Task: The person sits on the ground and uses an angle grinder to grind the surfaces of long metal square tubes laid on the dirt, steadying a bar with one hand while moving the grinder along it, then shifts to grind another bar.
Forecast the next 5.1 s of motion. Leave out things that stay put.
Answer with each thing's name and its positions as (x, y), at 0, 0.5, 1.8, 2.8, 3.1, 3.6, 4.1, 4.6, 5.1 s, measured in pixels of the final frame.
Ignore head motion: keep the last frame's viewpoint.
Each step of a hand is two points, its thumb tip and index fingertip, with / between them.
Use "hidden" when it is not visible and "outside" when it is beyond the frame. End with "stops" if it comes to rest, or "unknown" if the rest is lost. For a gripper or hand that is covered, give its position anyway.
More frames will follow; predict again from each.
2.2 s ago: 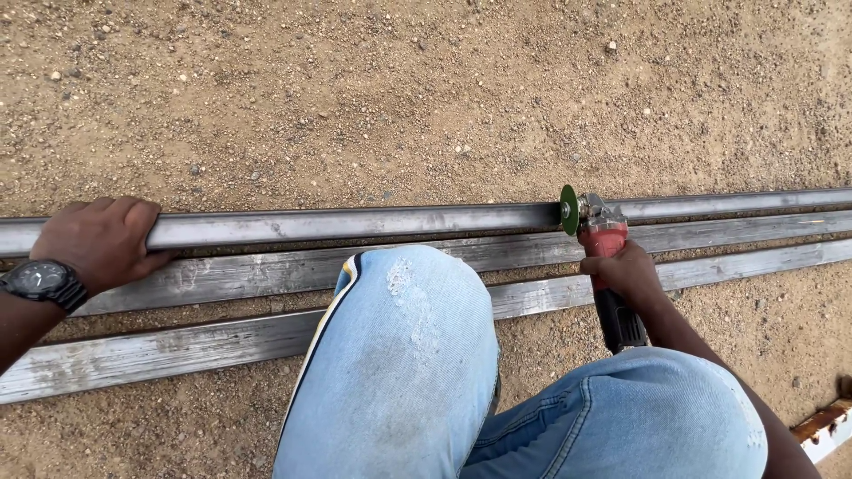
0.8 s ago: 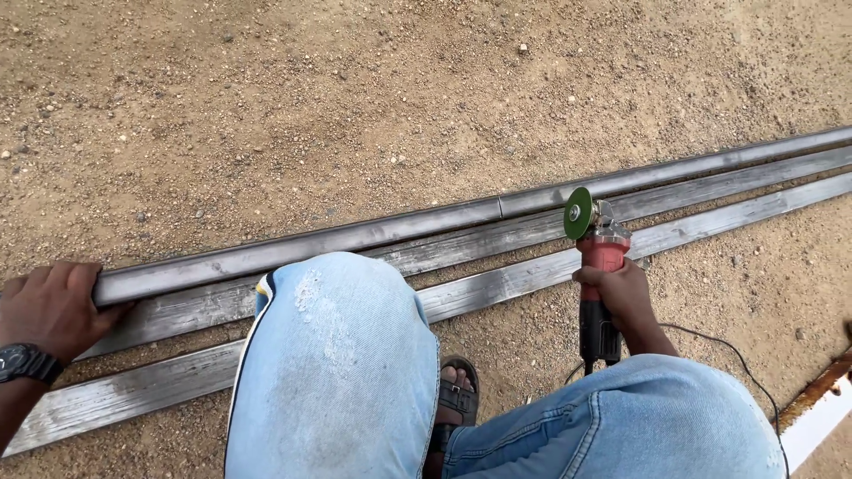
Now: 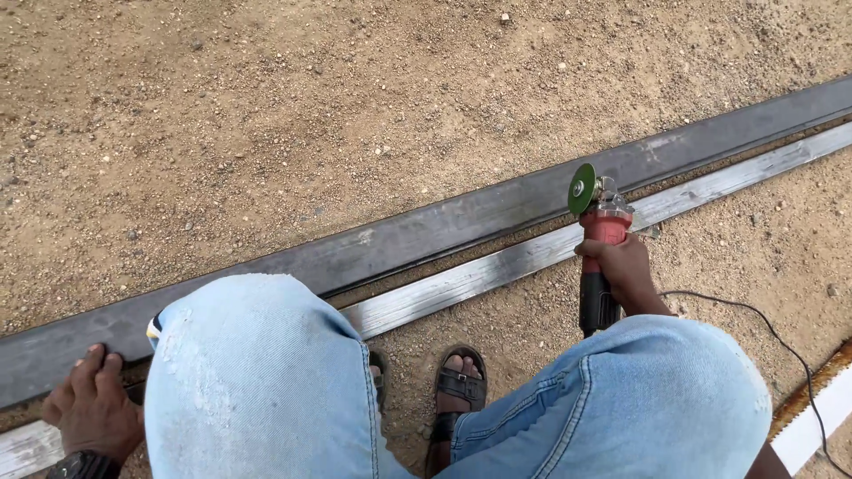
red angle grinder with green disc: (604, 234) (599, 172) (589, 206) (558, 223) (558, 227) (561, 225) (561, 226) (561, 220) (562, 212)
long dark grey steel tube: (386, 242) (420, 221) (479, 188) (510, 170) stops
left hand: (147, 389)/(106, 362) (213, 316)/(187, 251) (263, 228)/(247, 205) (579, 225)/(561, 248) (580, 226)/(556, 252) (582, 223)/(557, 251) (583, 219)/(560, 248) (583, 212)/(560, 244) (578, 210)/(559, 241)
right hand: (580, 249)/(593, 246) (580, 184)/(588, 177) (569, 216)/(583, 222) (545, 229)/(549, 236) (543, 234)/(549, 244) (545, 232)/(549, 243) (541, 237)/(548, 252) (542, 234)/(547, 249) (544, 221)/(547, 232)

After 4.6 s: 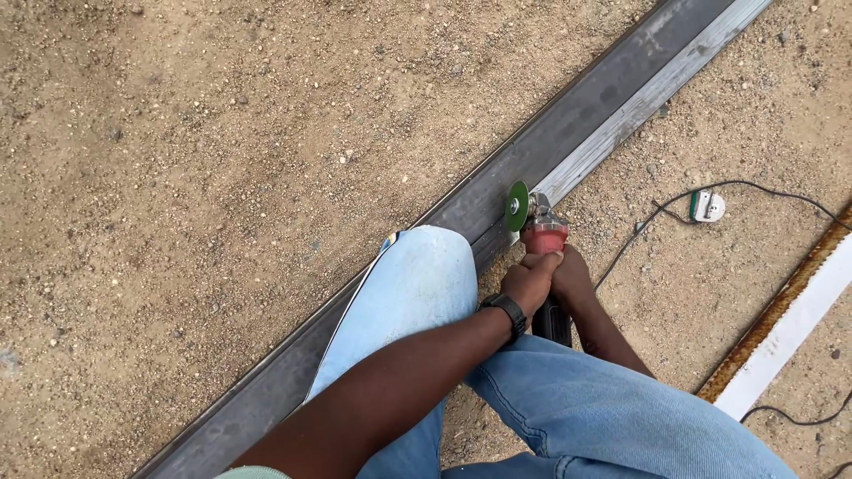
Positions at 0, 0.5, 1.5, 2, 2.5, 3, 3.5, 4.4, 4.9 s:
red angle grinder with green disc: (545, 243) (543, 237) (544, 223) (548, 213) (549, 204) (550, 201) (550, 203) (549, 243) (549, 244)
left hand: (559, 254)/(547, 275) (554, 249)/(546, 270) (554, 234)/(543, 253) (558, 224)/(544, 246) (561, 215)/(542, 239) (562, 211)/(545, 236) (564, 214)/(550, 239) (561, 256)/(548, 279) (561, 256)/(546, 280)
right hand: (526, 262)/(539, 268) (522, 255)/(532, 256) (523, 243)/(536, 244) (528, 237)/(537, 237) (533, 224)/(544, 230) (533, 222)/(545, 228) (536, 226)/(549, 228) (531, 263)/(548, 263) (529, 264)/(543, 270)

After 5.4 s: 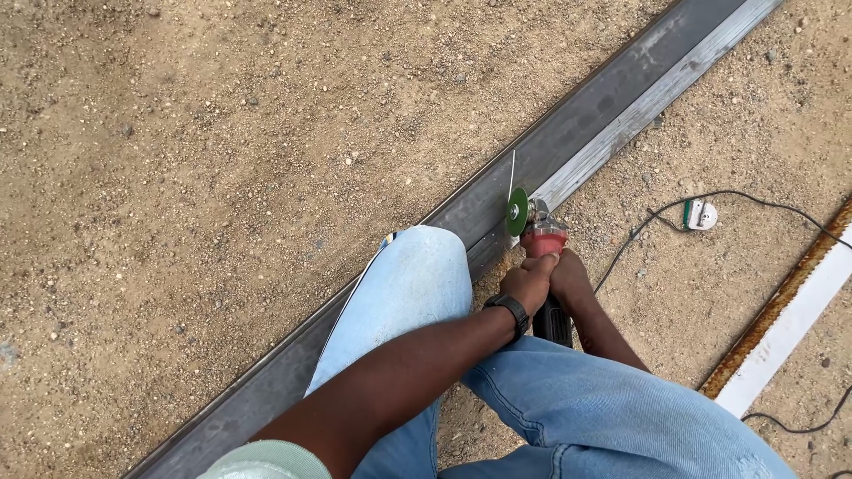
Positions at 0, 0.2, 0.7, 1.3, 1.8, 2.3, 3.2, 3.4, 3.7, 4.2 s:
left hand: (555, 258)/(541, 281) (554, 258)/(541, 280) (554, 255)/(539, 279) (553, 252)/(540, 277) (552, 249)/(541, 273) (549, 251)/(540, 271) (555, 249)/(541, 272) (557, 251)/(544, 277) (556, 251)/(545, 275) (556, 245)/(548, 260)

